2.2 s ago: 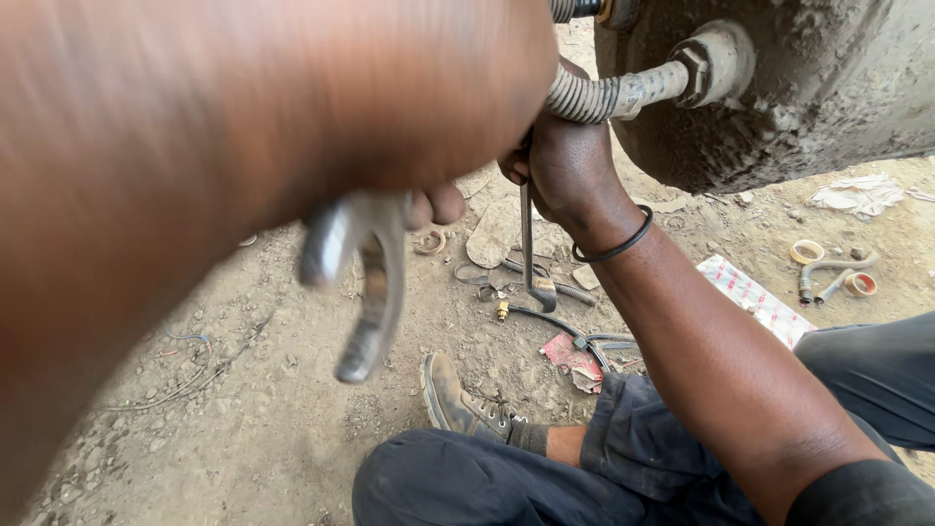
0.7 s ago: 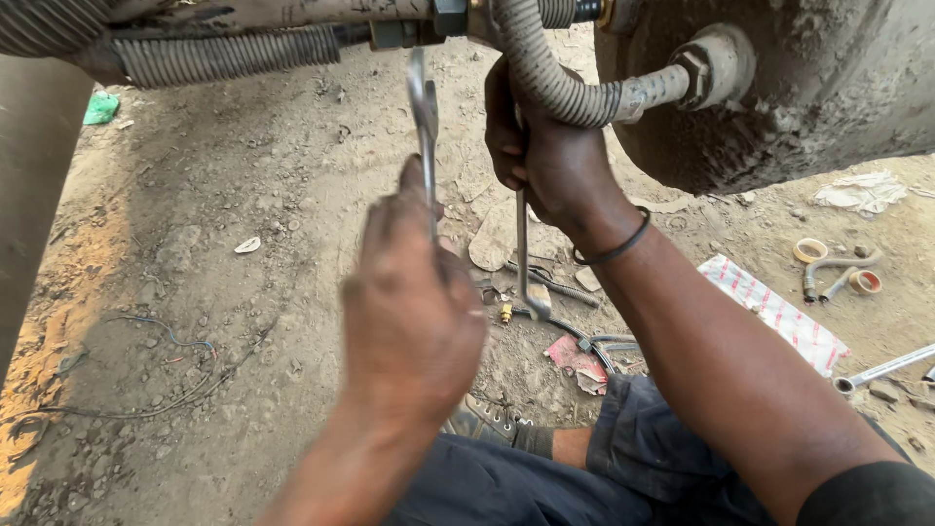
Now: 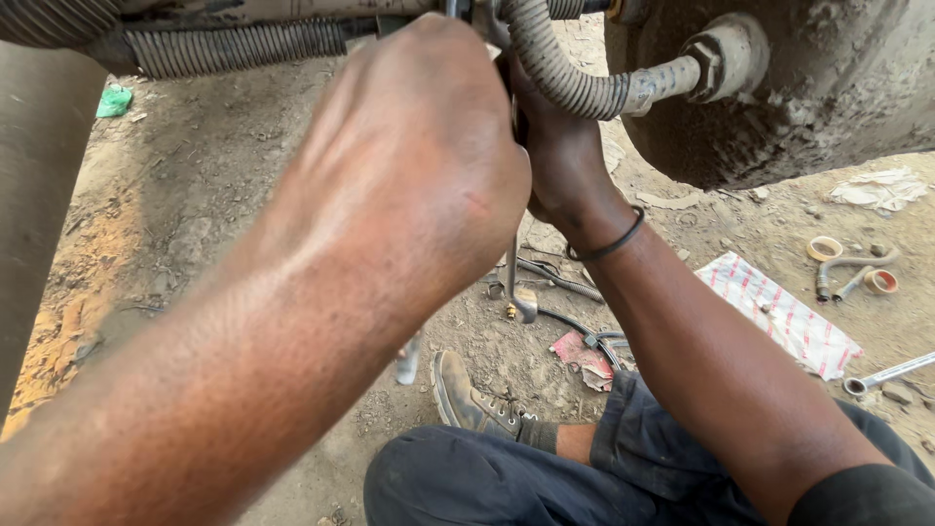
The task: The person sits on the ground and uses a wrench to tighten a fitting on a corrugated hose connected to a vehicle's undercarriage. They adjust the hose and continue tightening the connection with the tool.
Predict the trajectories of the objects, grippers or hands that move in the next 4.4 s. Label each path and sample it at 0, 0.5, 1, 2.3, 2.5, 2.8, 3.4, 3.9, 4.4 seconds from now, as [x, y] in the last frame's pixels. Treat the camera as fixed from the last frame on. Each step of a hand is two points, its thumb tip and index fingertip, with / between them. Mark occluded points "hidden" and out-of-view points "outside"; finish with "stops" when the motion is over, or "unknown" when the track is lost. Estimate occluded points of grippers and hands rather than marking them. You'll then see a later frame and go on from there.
open-end steel wrench: [435, 190] [446, 149] [466, 169] [441, 174] [426, 158] [429, 113] [455, 139] [467, 145] [471, 110]
long offset ring spanner: [519, 168] [520, 153] [531, 163] [524, 144] [524, 140] [523, 132] [528, 135] [533, 155] [530, 185]
left hand: [468, 135]/[453, 144] [461, 187]/[452, 182] [478, 221]/[488, 224] [444, 198]/[468, 203] [438, 189]/[440, 158] [452, 143]/[470, 128] [498, 151]/[497, 166] [482, 208]/[465, 148] [482, 166]/[453, 119]
right hand: [517, 59]/[485, 69] [526, 213]/[502, 261] [542, 221]/[514, 254] [541, 184]/[518, 237] [540, 181]/[519, 235] [538, 180]/[518, 234] [548, 199]/[530, 255] [548, 212]/[529, 274] [553, 218]/[538, 286]

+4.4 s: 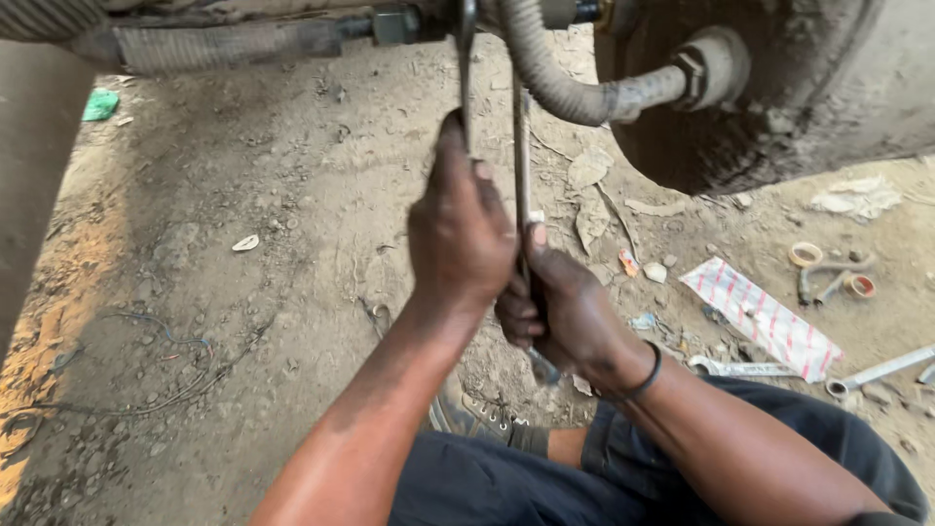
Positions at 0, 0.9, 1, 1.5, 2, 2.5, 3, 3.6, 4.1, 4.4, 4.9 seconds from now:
open-end steel wrench: [466, 117] [421, 173] [430, 164] [453, 136] [463, 135] [457, 130] [470, 129] [472, 130] [462, 135] [451, 160] [457, 187]
long offset ring spanner: [523, 190] [514, 150] [513, 147] [515, 155] [528, 162] [527, 159] [533, 164] [532, 182] stops
left hand: [477, 172]/[448, 126] [437, 189]/[448, 205] [446, 186]/[459, 202] [465, 142]/[463, 107] [469, 131]/[486, 113] [465, 130]/[479, 105] [482, 129]/[499, 104] [488, 146]/[496, 124] [481, 140]/[504, 133] [480, 181]/[487, 212] [472, 245]/[462, 251]
right hand: [546, 222]/[532, 289] [530, 189]/[515, 243] [531, 192]/[516, 246] [535, 195]/[522, 255] [545, 178]/[534, 242] [545, 172]/[530, 230] [550, 181]/[534, 239] [551, 203]/[534, 258] [552, 204]/[532, 265] [554, 210]/[536, 270] [545, 226]/[522, 285]

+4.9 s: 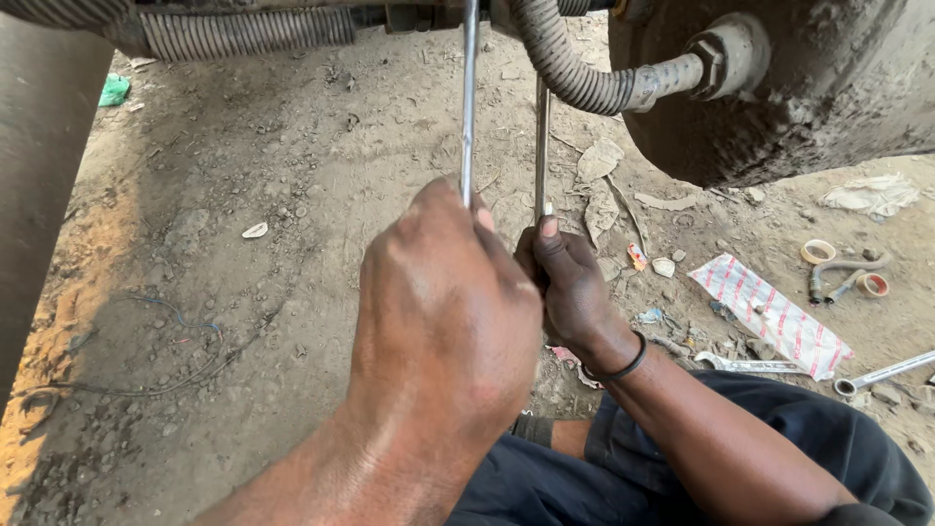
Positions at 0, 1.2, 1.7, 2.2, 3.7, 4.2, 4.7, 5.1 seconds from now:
open-end steel wrench: [466, 175] [485, 196] [440, 161] [450, 128] [467, 122] [457, 141] [457, 153] [478, 143]
long offset ring spanner: [542, 168] [536, 170] [526, 147] [526, 143] [537, 146] [533, 157] [519, 178] [532, 173]
left hand: [481, 234]/[470, 240] [496, 248]/[502, 248] [441, 201]/[460, 196] [452, 202]/[455, 184] [460, 251]/[447, 237] [465, 241]/[450, 218] [477, 195]/[462, 177] [498, 161]/[500, 198]
right hand: [554, 218]/[529, 276] [556, 200]/[541, 264] [546, 186]/[529, 243] [545, 184]/[518, 240] [554, 203]/[518, 240] [544, 208]/[492, 250] [537, 228]/[488, 284] [538, 223]/[488, 250]

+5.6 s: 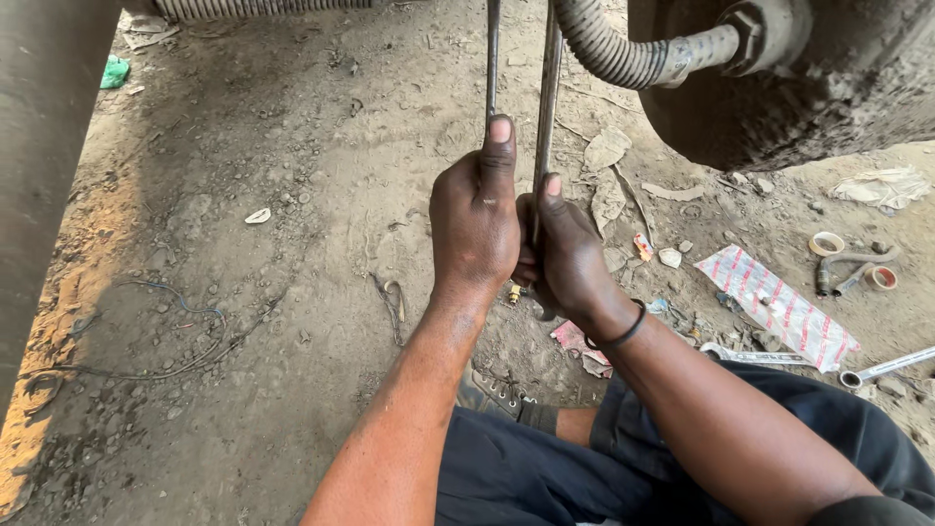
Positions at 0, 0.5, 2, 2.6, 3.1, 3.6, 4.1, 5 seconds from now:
open-end steel wrench: [491, 105] [496, 103] [479, 133] [424, 92] [434, 51] [444, 11] [454, 19] [460, 25]
long offset ring spanner: [545, 139] [546, 160] [562, 176] [574, 179] [561, 177] [565, 181] [569, 187] [544, 214]
left hand: [501, 131]/[503, 209] [510, 137]/[513, 219] [492, 172]/[497, 198] [455, 121]/[462, 131] [423, 6]/[450, 27] outside/[448, 15] [463, 6]/[453, 18] [453, 24]/[456, 32]
right hand: [561, 175]/[524, 240] [495, 300]/[513, 302] [532, 342]/[571, 337] [555, 305]/[580, 350] [538, 310]/[561, 350] [549, 327]/[570, 363] [550, 341]/[568, 379] [556, 187]/[518, 253]

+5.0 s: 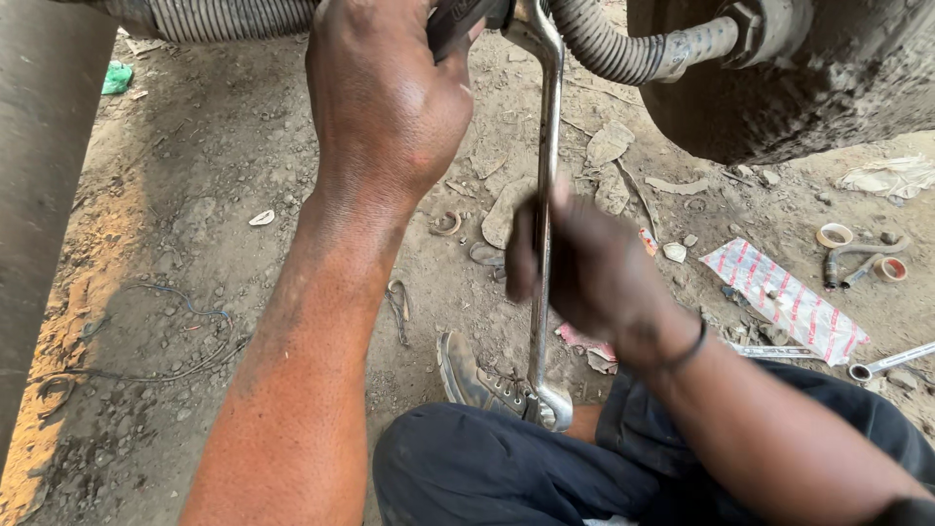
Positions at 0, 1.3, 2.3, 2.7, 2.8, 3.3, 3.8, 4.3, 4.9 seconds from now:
open-end steel wrench: [456, 22] [457, 16] [456, 15] [452, 9] [450, 8] [454, 9] [450, 15] [449, 14] [442, 158]
long offset ring spanner: [545, 212] [541, 143] [535, 136] [538, 140] [537, 137] [542, 131] [536, 131] [532, 151] [525, 147]
left hand: [449, 21]/[452, 30] [481, 14]/[467, 5] [487, 6]/outside outside outside/[466, 3] [487, 1]/outside [478, 6]/[467, 9] [475, 8]/[464, 4] [489, 189]/[478, 209]
right hand: [556, 184]/[519, 251] [590, 90]/[543, 155] [576, 73]/[532, 144] [587, 66]/[537, 157] [586, 63]/[539, 153] [587, 65]/[538, 148] [578, 66]/[534, 145] [564, 144]/[514, 196] [533, 211]/[501, 249]

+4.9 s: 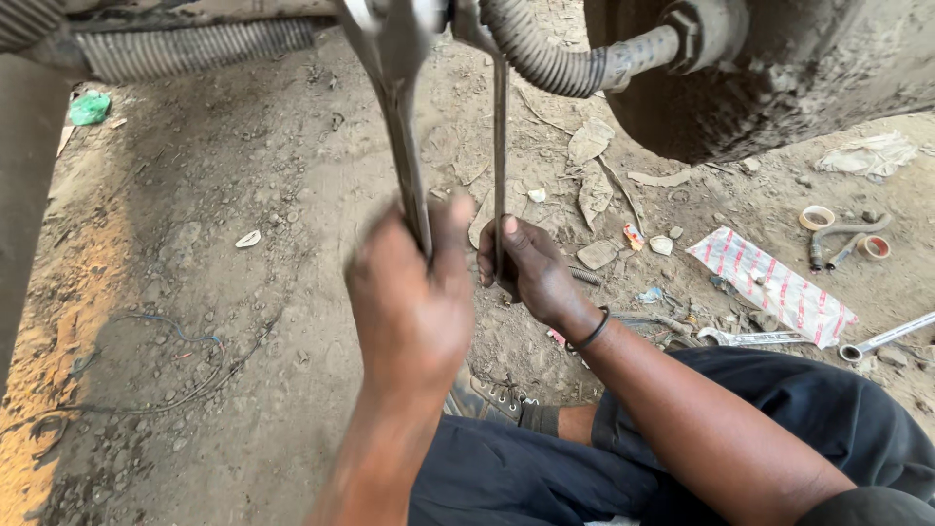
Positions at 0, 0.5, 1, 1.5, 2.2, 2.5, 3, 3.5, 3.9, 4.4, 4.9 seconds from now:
open-end steel wrench: [409, 175] [427, 174] [450, 169] [445, 148] [452, 159] [456, 152] [443, 110] [438, 144] [424, 189] [443, 175] [450, 154]
long offset ring spanner: [500, 153] [500, 158] [514, 166] [519, 169] [518, 170] [520, 176] [525, 194] [529, 191] [517, 171] stops
left hand: [458, 203]/[450, 222] [448, 215]/[474, 217] [467, 202]/[492, 203] [467, 176]/[479, 167] [479, 190]/[477, 213] [479, 177]/[473, 193] [467, 129]/[453, 130] [458, 173]/[464, 178] [438, 232]/[461, 241] [459, 209]/[492, 220] [480, 171]/[504, 199]
right hand: [512, 217]/[485, 256] [512, 215]/[486, 258] [530, 229]/[504, 280] [533, 236]/[507, 287] [476, 299]/[480, 304] [478, 317]/[482, 319] [502, 378]/[540, 369] [501, 350]/[548, 352] [486, 315]/[524, 329] [487, 306]/[514, 321] [488, 302]/[512, 321]

